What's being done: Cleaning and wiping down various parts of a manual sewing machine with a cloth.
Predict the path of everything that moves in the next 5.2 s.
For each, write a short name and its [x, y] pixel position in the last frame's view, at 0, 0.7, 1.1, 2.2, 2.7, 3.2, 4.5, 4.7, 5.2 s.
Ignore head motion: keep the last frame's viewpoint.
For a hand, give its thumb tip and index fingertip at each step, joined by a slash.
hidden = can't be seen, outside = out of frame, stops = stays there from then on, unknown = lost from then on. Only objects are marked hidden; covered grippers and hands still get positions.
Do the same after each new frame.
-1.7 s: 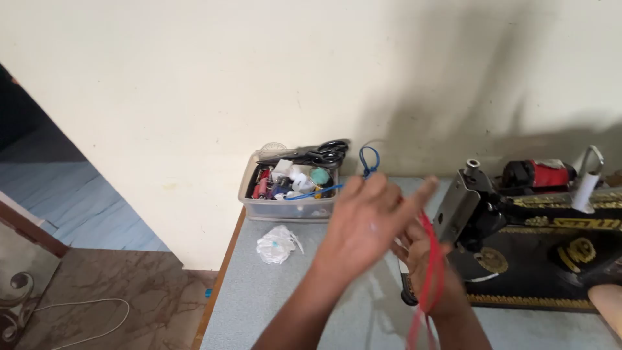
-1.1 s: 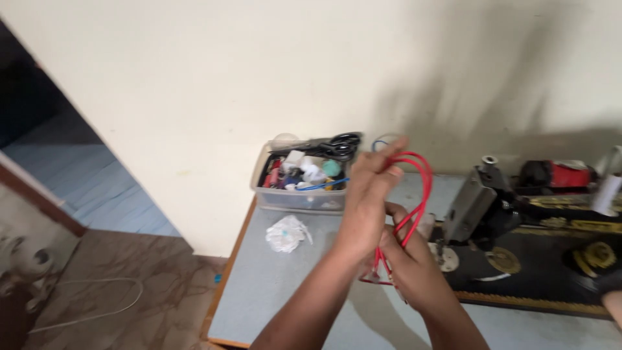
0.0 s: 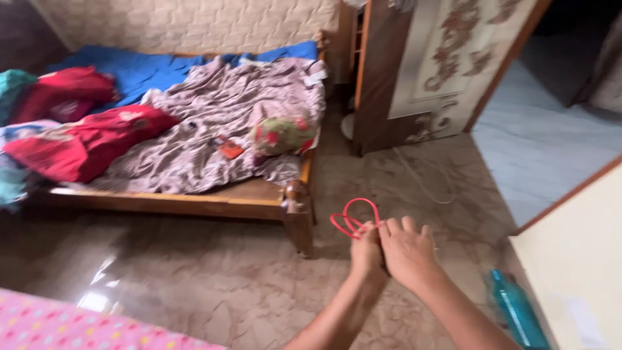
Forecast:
left hand: [374, 222]/[374, 225] [337, 210]/[345, 200] [424, 243]/[424, 233] outside outside outside outside outside outside
right hand: [386, 245]/[384, 230] [343, 253]/[338, 217] [414, 286]/[417, 249] outside outside outside outside outside outside

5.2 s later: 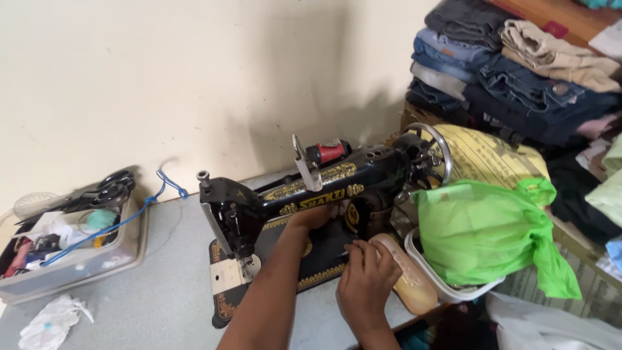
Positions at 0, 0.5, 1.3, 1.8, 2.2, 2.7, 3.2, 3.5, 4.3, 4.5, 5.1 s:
small pale pink wiping cloth: hidden hidden hidden [358, 250] [357, 263] [349, 236] hidden hidden hidden hidden hidden
peach spectacle case: [406, 275] [406, 275] [406, 275] [427, 289] [394, 267] [396, 262] [425, 278] [418, 287] [419, 280] [393, 263] [394, 266]
thin silver metal tool: [343, 254] [350, 245] [353, 243] [362, 289] [371, 332] stops
left hand: [333, 201]/[336, 205] [339, 198]/[339, 186] [321, 183]/[320, 173] [338, 256]/[351, 243] [343, 270]/[344, 252] [356, 239]/[353, 239] [358, 223]/[361, 207] [348, 208]/[344, 203] [351, 214]/[355, 206] [344, 220]/[350, 209] [324, 229]/[329, 226]
right hand: [349, 262]/[349, 247] [358, 254]/[357, 240] [357, 246]/[356, 237] [388, 257]/[390, 247] [393, 285]/[402, 260] [390, 282]/[401, 260] [374, 270]/[380, 256] [374, 270]/[378, 256] [374, 270]/[383, 256] [384, 282]/[393, 259] [389, 293]/[400, 255]

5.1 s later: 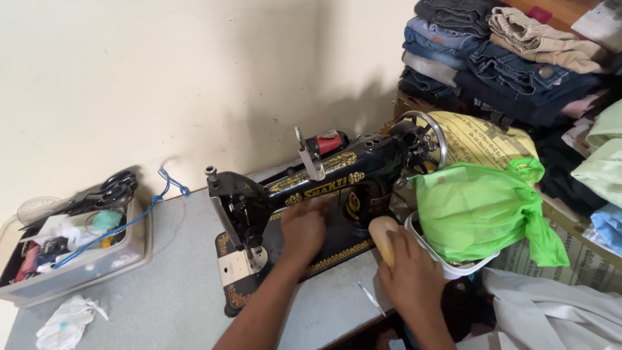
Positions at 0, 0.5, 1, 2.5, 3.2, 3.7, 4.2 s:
small pale pink wiping cloth: hidden hidden hidden hidden [259, 244] [238, 188] [312, 178]
peach spectacle case: [388, 242] [417, 240] [405, 246] [418, 249] stops
left hand: [320, 212]/[325, 208] [375, 240]/[381, 227] [325, 238]/[330, 226] [193, 253]/[202, 251] [209, 236]/[218, 230] [199, 234]/[207, 227] [203, 235]/[211, 228]
right hand: [385, 265]/[393, 230] [415, 245]/[424, 223] [400, 260]/[411, 234] [288, 239]/[285, 226] [291, 243]/[290, 243] [252, 213]/[228, 211] [302, 211]/[298, 206]

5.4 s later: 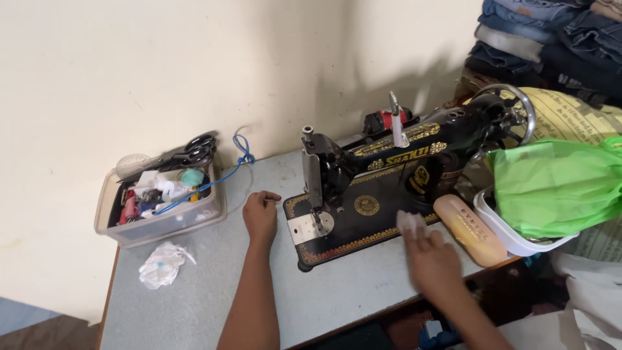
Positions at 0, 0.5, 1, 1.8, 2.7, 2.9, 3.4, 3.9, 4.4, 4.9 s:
small pale pink wiping cloth: [409, 224] [365, 251] [347, 220] hidden [235, 204] stops
clear plastic box of sewing supplies: [160, 204] [160, 204] [160, 204] [160, 204] [172, 194] [173, 195] [207, 199] [213, 199] [224, 200] [220, 201]
left hand: [268, 202]/[276, 199] [264, 202]/[272, 196] [268, 202]/[276, 198] [252, 185]/[260, 176] [126, 191]/[135, 189] [124, 191]/[131, 183] [143, 180]/[143, 165] [158, 180]/[166, 174] [194, 174]/[189, 177] [194, 191]/[187, 198]
right hand: [416, 251]/[408, 224] [381, 270]/[363, 257] [344, 243]/[347, 244] [242, 219]/[251, 199] [225, 222]/[199, 201] [211, 225]/[198, 203] [246, 191]/[256, 186] [257, 181]/[270, 169] [267, 193]/[272, 181] [263, 192]/[268, 176]

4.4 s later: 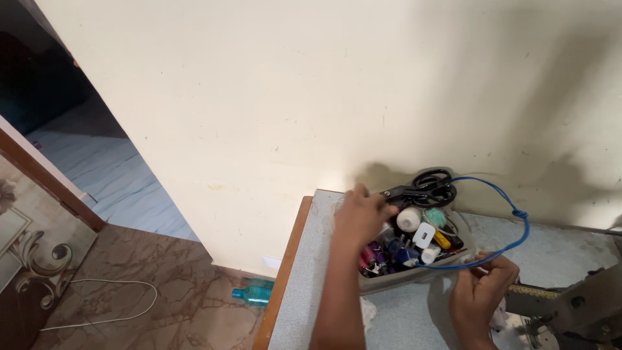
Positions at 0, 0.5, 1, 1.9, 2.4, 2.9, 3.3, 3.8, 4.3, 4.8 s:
black tailoring scissors: [413, 192] [413, 192] [413, 192] [425, 195] [409, 194] [411, 193] [410, 181] [409, 176] [411, 178] [409, 183]
white square charger plug: [376, 212] [376, 212] [376, 212] [376, 212] [376, 212] [376, 212] [376, 212] [373, 220] [369, 228] [366, 235]
left hand: [398, 210]/[387, 209] [390, 228]/[377, 230] [366, 206]/[371, 200] [373, 206]/[374, 190] [373, 207]/[377, 190] [370, 204]/[378, 190] [354, 196]/[361, 199] [383, 220]/[391, 205] [380, 216]/[391, 206] [369, 259]/[355, 230]
right hand: [467, 268]/[482, 259] [467, 266]/[485, 253] [447, 268]/[466, 243] [488, 290]/[488, 284] [399, 209]/[389, 182] [398, 212]/[385, 193] [399, 199]/[395, 186] [397, 191]/[394, 176] [391, 193]/[393, 179] [388, 194]/[390, 180]

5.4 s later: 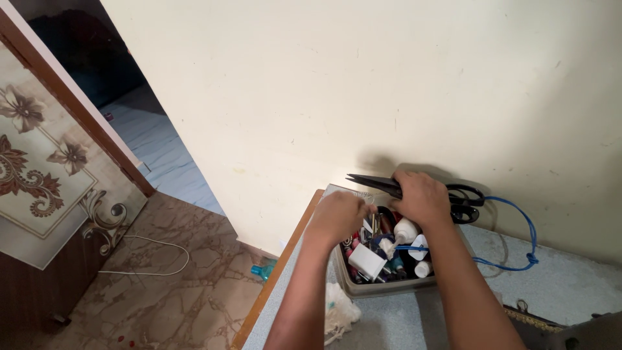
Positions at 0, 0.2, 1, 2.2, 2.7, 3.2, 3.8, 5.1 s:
black tailoring scissors: [413, 192] [414, 188] [413, 191] [411, 190] [409, 191] [410, 192] [410, 191] [430, 199]
clear plastic protractor: [363, 198] [366, 195] [368, 196] [369, 197] [372, 200] [375, 201] [369, 193] [379, 206]
left hand: [373, 218]/[358, 224] [351, 210]/[352, 210] [354, 197]/[357, 192] [351, 184]/[347, 203] [358, 197]/[356, 200] [357, 199]/[366, 196] [352, 197]/[355, 193] [370, 199]/[358, 192]
right hand: [393, 200]/[397, 181] [393, 206]/[399, 182] [392, 211]/[394, 180] [388, 210]/[393, 179] [388, 211]/[392, 184] [389, 210]/[392, 182] [386, 210]/[392, 183] [393, 221]/[385, 209]

